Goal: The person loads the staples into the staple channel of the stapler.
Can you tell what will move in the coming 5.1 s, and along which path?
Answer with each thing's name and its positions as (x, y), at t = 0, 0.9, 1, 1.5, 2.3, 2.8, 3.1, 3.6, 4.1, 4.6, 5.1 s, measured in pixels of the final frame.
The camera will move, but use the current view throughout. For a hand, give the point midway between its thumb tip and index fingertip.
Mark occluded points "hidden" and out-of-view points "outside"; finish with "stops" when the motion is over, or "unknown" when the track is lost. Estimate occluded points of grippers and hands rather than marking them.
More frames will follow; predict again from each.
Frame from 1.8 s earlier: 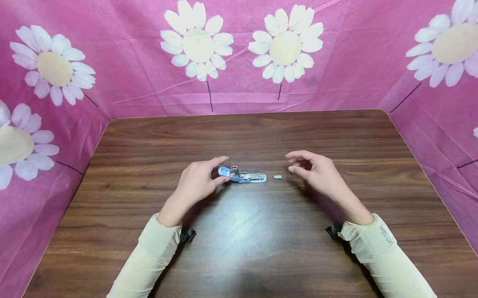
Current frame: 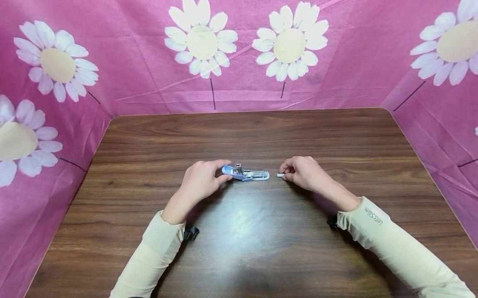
strip of silver staples: (281, 175) (280, 170) (280, 169) (277, 161) (270, 162) (267, 165) (264, 166) (260, 171) (258, 172) stops
right hand: (288, 176) (287, 171) (287, 170) (283, 162) (275, 163) (270, 166) (267, 167) (264, 171) (263, 172) stops

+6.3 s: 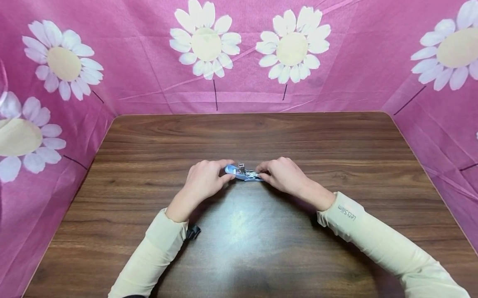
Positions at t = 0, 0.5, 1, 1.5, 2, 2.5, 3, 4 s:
small blue stapler: (249, 175) (250, 175) (249, 176) (249, 176) (249, 176) (252, 176) (257, 175) (262, 173)
left hand: (239, 170) (240, 171) (240, 172) (240, 172) (241, 173) (244, 171) (257, 167) (271, 173)
right hand: (261, 175) (266, 174) (273, 175) (275, 177) stops

